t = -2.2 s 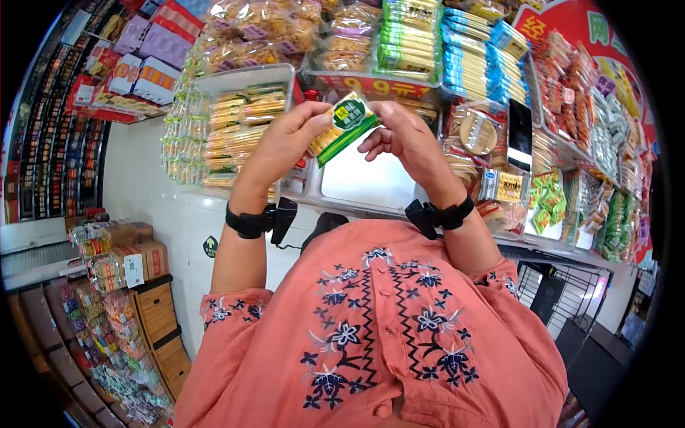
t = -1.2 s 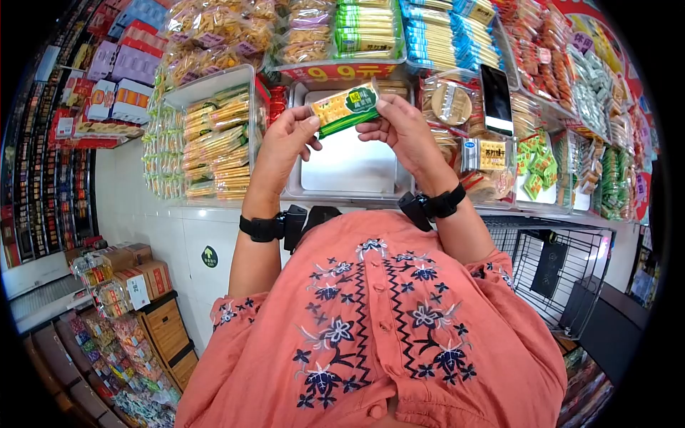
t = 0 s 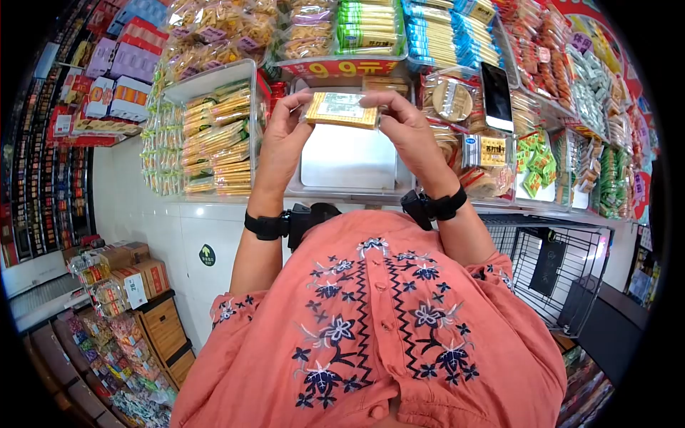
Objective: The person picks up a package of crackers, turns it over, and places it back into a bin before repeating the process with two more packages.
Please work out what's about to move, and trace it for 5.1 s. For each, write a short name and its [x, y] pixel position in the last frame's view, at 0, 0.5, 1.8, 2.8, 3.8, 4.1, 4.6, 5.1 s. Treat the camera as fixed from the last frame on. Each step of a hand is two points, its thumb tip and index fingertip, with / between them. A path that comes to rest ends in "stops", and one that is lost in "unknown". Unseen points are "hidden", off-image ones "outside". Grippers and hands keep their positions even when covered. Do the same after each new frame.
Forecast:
green and yellow cracker packet: [342, 109] [351, 107] [380, 99] [386, 95] [375, 100] [375, 100] [375, 100] hidden
green and yellow cracker packet: hidden hidden hidden hidden hidden hidden [229, 105] [259, 94]
left hand: [316, 116]/[312, 97] [329, 117]/[326, 109] [370, 105]/[356, 97] [379, 103]/[363, 73] [215, 91]/[213, 85] [216, 110]/[220, 97] [210, 109]/[215, 97] [225, 104]/[238, 91]
right hand: [377, 118]/[363, 102] [382, 111]/[373, 107] [407, 142]/[401, 135] [404, 144]/[398, 140] [332, 131]/[327, 132] [331, 131]/[327, 132] [335, 129]/[331, 131] [337, 87]/[320, 96]

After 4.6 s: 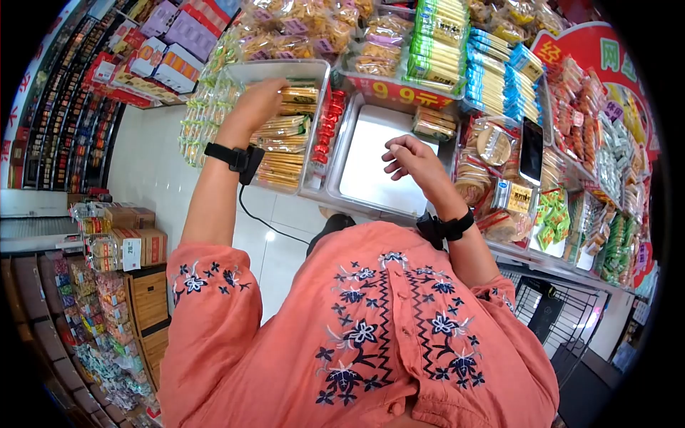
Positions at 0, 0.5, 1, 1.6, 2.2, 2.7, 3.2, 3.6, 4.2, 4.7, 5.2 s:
green and yellow cracker packet: [296, 96] [348, 93] [403, 120] [417, 108] [411, 108] [413, 112] [415, 117] [417, 110] [402, 133] [394, 134] [395, 132]
left hand: [278, 94]/[285, 85] [318, 91]/[328, 84] [367, 103]/[372, 99] [381, 107]/[380, 96] [375, 104]/[375, 92] [375, 109]/[375, 96] [379, 117]/[380, 105] [374, 99]/[373, 87] [363, 93]/[368, 79] stops
right hand: [393, 146]/[387, 147] [416, 109]/[394, 112] [445, 115]/[424, 113] [462, 114]/[440, 110] [453, 116]/[434, 113] [455, 122]/[436, 117] [459, 124]/[439, 121] [458, 126]/[440, 122] [412, 181]/[399, 172] [403, 185]/[390, 171] unknown

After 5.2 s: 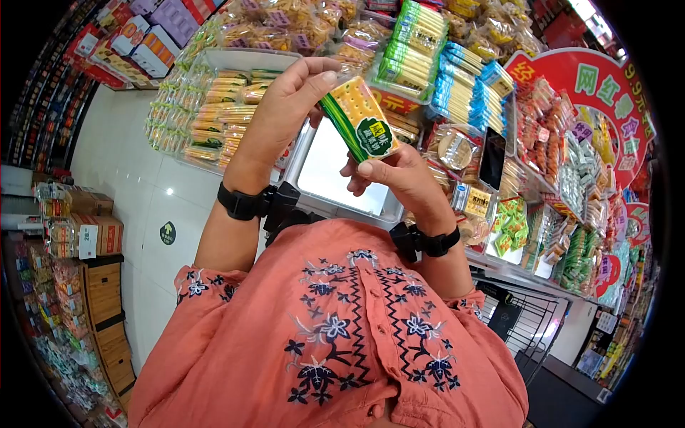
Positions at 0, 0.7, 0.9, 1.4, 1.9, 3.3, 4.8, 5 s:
green and yellow cracker packet: [360, 120] [358, 119] [358, 119] [366, 117] [378, 148] [399, 135] stops
left hand: [332, 75]/[340, 71] [329, 77]/[337, 74] [330, 78]/[339, 77] [337, 90]/[343, 89] [358, 153]/[355, 142] [388, 141]/[376, 126] [282, 83]/[279, 76] [250, 89]/[251, 79]

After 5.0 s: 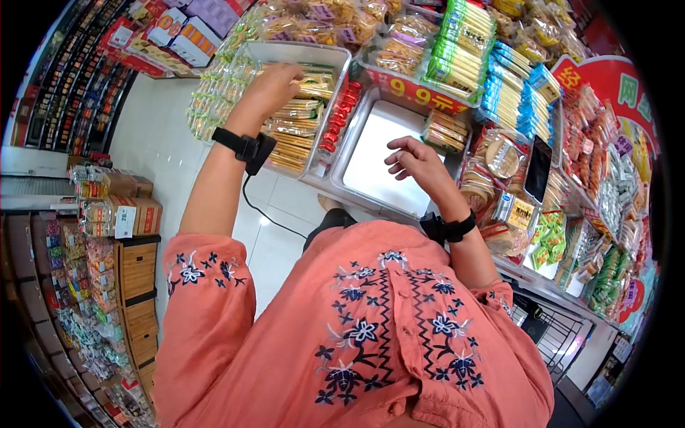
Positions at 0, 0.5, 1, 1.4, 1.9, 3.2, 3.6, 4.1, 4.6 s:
green and yellow cracker packet: hidden [310, 83] [315, 62] [388, 113] [417, 123] [410, 127] [412, 130] [414, 133] [416, 154]
left hand: [295, 84]/[297, 74] [294, 91]/[300, 83] [287, 69]/[292, 65] [359, 105]/[367, 105] [387, 101]/[392, 102] [382, 119]/[380, 112] [384, 120]/[382, 115] [387, 124]/[387, 118] [401, 157]/[399, 148]
right hand: [399, 152]/[390, 148] [404, 154]/[397, 151] [407, 134]/[397, 133] [428, 112]/[414, 109] [453, 131]/[441, 128] [449, 135]/[437, 132] [449, 141]/[438, 138] [449, 146]/[441, 141] [438, 171]/[441, 158]

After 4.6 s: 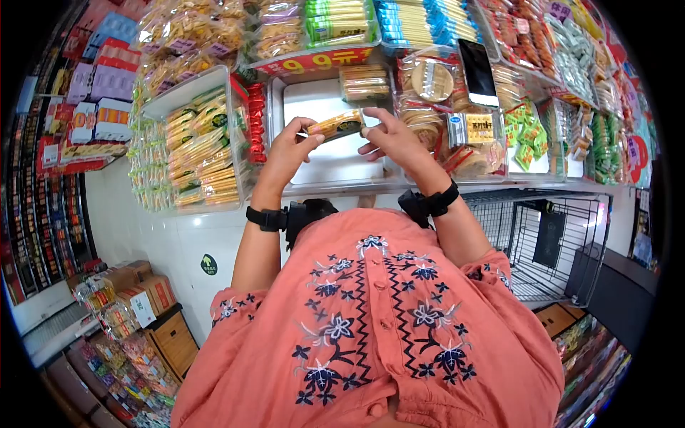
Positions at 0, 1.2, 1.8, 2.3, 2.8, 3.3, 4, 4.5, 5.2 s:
green and yellow cracker packet: [336, 125] [367, 95] stops
green and yellow cracker packet: hidden hidden hidden hidden [198, 152] [207, 139] [182, 120] [266, 117] [293, 104]
left hand: [321, 137]/[317, 128] [361, 106]/[339, 92] [364, 106]/[340, 88] [350, 110]/[330, 92] [185, 158]/[173, 149] [214, 142]/[194, 133] [170, 123]/[174, 114] [236, 105]/[249, 97] [262, 122]/[265, 114]
right hand: [364, 131]/[365, 114] [378, 141]/[377, 133] [374, 144]/[373, 136] [358, 137]/[353, 130] [309, 143]/[304, 140] [310, 137]/[306, 136] [300, 121]/[297, 121] [291, 91]/[284, 100] [327, 90]/[319, 90]

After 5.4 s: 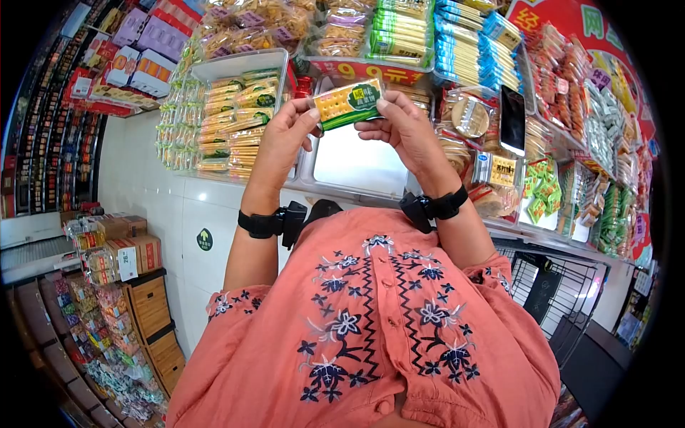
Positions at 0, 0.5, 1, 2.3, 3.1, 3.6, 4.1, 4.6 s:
green and yellow cracker packet: [348, 104] [350, 110] [358, 114] [394, 127] [405, 124] stops
left hand: [315, 111]/[319, 106] [318, 114]/[322, 109] [331, 117]/[331, 108] [377, 130]/[376, 119] [396, 126]/[382, 117] [395, 121]/[380, 121] [393, 128]/[379, 120] [392, 128]/[381, 121]
right hand: [382, 100]/[374, 99] [385, 106]/[377, 105] [389, 113]/[382, 109] [408, 156]/[401, 150] [411, 159]/[404, 152] [408, 158]/[404, 151] [397, 146]/[399, 136] [396, 140]/[398, 132]

